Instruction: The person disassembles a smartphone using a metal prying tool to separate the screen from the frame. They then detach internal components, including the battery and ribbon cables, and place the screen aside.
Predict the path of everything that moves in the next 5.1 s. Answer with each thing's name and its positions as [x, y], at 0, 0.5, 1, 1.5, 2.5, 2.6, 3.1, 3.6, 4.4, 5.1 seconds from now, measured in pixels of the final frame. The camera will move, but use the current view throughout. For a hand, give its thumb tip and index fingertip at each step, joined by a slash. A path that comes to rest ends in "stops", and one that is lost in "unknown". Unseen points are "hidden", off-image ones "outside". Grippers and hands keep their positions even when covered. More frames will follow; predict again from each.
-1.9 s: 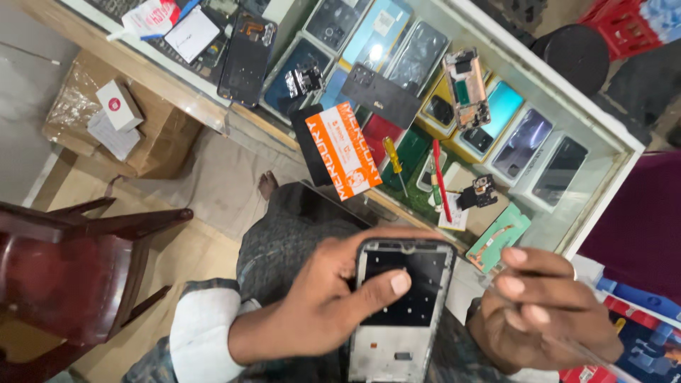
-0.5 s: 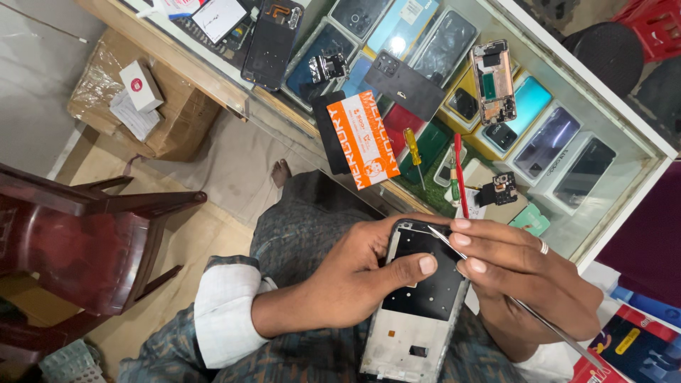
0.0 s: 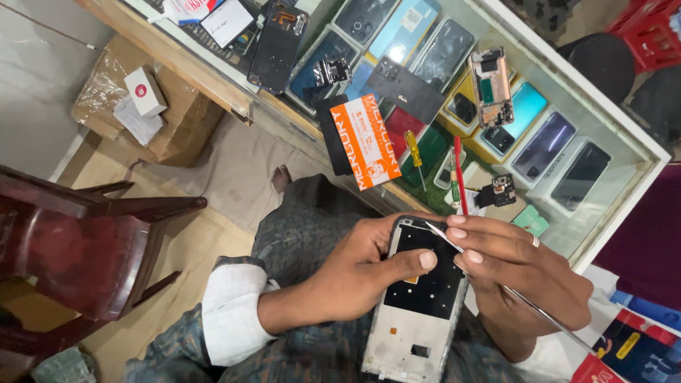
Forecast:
opened smartphone frame: [416, 302] [407, 308] [405, 315] [392, 273] [262, 148] [257, 143] [290, 155] [371, 195] [362, 165] [349, 173]
thin metal prying tool: [511, 289] [489, 284] [485, 275] [505, 211] hidden hidden [434, 163] stops
left hand: [433, 257]/[449, 236] [423, 264]/[435, 245] [428, 271]/[427, 268] [393, 230]/[406, 213] [264, 106]/[280, 104] [262, 99]/[280, 99] [301, 110]/[317, 111] [364, 159]/[372, 147] [335, 141]/[341, 126] [318, 142]/[331, 148]
right hand: [457, 242]/[472, 245] [432, 243]/[446, 243] [432, 245]/[444, 244] [498, 203]/[491, 207] [418, 118]/[421, 120] [415, 122]/[421, 122] [456, 138]/[449, 160] [449, 150]/[457, 154] [386, 187]/[362, 168] [379, 194]/[389, 175]

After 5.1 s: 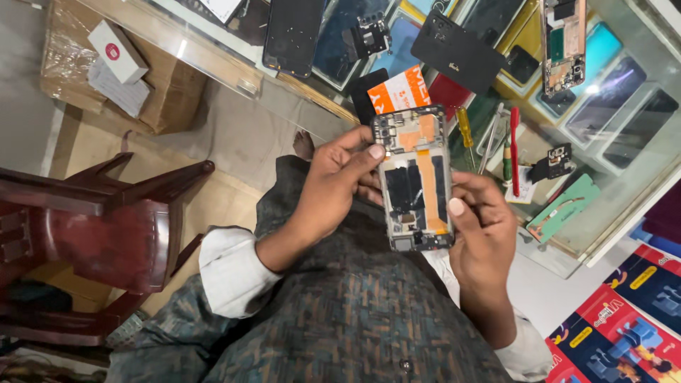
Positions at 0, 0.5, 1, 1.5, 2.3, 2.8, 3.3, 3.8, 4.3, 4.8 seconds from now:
opened smartphone frame: [414, 179] [423, 198] [415, 201] [410, 199] [400, 193] [382, 203] [380, 218] [368, 207] [350, 204] [344, 199]
left hand: [377, 148]/[390, 149] [376, 166]/[394, 162] [373, 167]/[390, 161] [372, 163]/[388, 158] [336, 125]/[412, 120] [318, 133]/[418, 129] [305, 135]/[416, 142] [299, 150]/[394, 145] [286, 210]/[384, 146] [308, 238]/[378, 147]
right hand: [451, 203]/[457, 175] [463, 229]/[469, 203] [450, 235]/[468, 210] [441, 236]/[461, 206] [443, 216]/[442, 183] [468, 216]/[474, 201] [441, 221]/[452, 209] [391, 249]/[391, 235] [349, 241]/[359, 230] [344, 245]/[350, 237]

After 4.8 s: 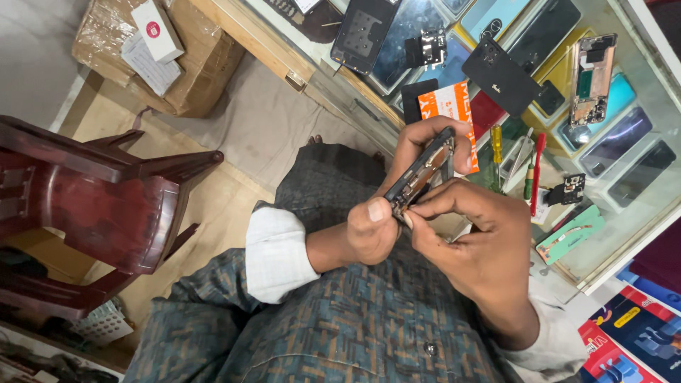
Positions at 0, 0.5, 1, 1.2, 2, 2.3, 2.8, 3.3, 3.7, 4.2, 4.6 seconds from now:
opened smartphone frame: [420, 176] [421, 179] [420, 186] [420, 184] [401, 179] [396, 170] [415, 172] [479, 224] [499, 242] [506, 251] [504, 253]
left hand: [391, 202]/[452, 136] [395, 193]/[456, 138] [397, 189]/[457, 148] [415, 176]/[460, 141] [354, 171]/[440, 139] [349, 176]/[432, 128] [373, 165]/[432, 158] [457, 273]/[504, 164] [483, 298]/[518, 182] [490, 303]/[522, 184] [491, 312]/[519, 187]
right hand: [410, 219]/[418, 212] [412, 217]/[421, 212] [409, 222]/[421, 217] [404, 223]/[419, 220] [388, 213]/[398, 210] [390, 201]/[401, 199] [404, 219]/[416, 208] [451, 249]/[467, 241] [471, 261]/[483, 254] stops

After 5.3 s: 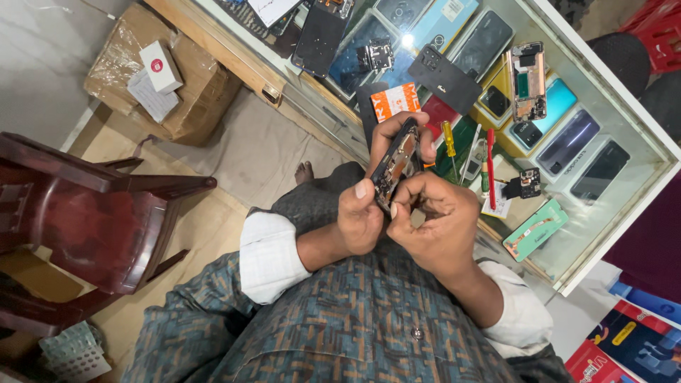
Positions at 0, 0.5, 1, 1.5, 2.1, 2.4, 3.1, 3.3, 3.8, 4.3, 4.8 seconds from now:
opened smartphone frame: [396, 168] [399, 163] [403, 184] [408, 191] [409, 161] [421, 155] [415, 146] [418, 145] [429, 149] [438, 154] [438, 150]
left hand: [366, 185]/[417, 125] [365, 160]/[425, 121] [377, 128]/[438, 129] [389, 127]/[441, 138] [373, 123]/[436, 109] [391, 147]/[450, 115] [383, 130]/[446, 101] [392, 143]/[446, 101] [412, 168]/[449, 110] [418, 172]/[460, 120] [416, 151]/[463, 117]
right hand: [394, 206]/[399, 203] [399, 202]/[408, 191] [399, 194]/[398, 180] [403, 202]/[405, 186] [405, 192]/[407, 183] [405, 191]/[408, 186] [401, 179]/[404, 176] [398, 182]/[407, 181] [414, 188]/[423, 179] [415, 188]/[427, 186] [419, 188]/[429, 187]

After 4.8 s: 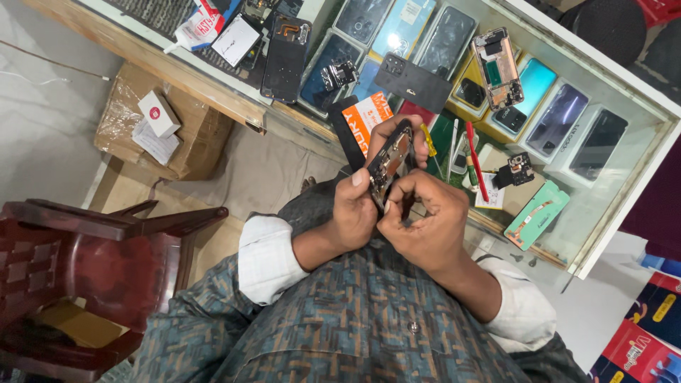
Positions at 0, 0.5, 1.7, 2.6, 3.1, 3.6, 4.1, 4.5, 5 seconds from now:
opened smartphone frame: [390, 166] [394, 169] [407, 199] [401, 200] stops
left hand: [363, 173]/[414, 127] [361, 148]/[414, 122] [386, 141]/[441, 147] [375, 138]/[432, 143] [379, 138]/[436, 144] [375, 142]/[429, 145] [374, 143]/[432, 144] [373, 133]/[432, 136] [373, 136]/[429, 141]
right hand: [389, 201]/[397, 199] [393, 198]/[400, 189] [409, 210]/[402, 194] [409, 214]/[399, 197] [399, 209]/[403, 205] [400, 202]/[406, 193] [408, 218]/[406, 210] [397, 206]/[407, 187] [405, 214]/[405, 211]

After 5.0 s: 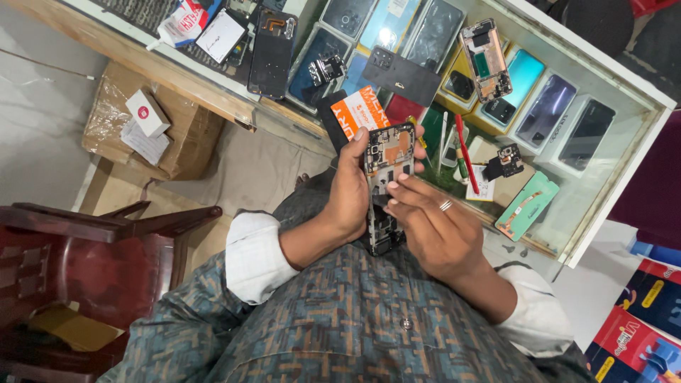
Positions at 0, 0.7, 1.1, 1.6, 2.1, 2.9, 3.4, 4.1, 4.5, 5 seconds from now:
opened smartphone frame: [389, 187] [383, 183] [356, 177] [358, 183] [410, 196] [460, 206] [478, 207] [453, 210] [434, 204] [387, 186]
left hand: [361, 128]/[417, 131] [349, 123]/[409, 126] [306, 120]/[378, 116] [297, 132]/[369, 120] [360, 153]/[418, 137] [417, 153]/[478, 149] [444, 144]/[506, 150] [415, 152]/[476, 153] [397, 146]/[455, 148] [352, 123]/[413, 132]
right hand: [394, 206]/[394, 202] [383, 201]/[392, 181] [444, 175]/[457, 146] [442, 165]/[448, 150] [427, 231]/[423, 202] [462, 233]/[464, 229] [474, 239]/[496, 209] [466, 241]/[473, 232] [441, 229]/[449, 213] [394, 211]/[405, 213]

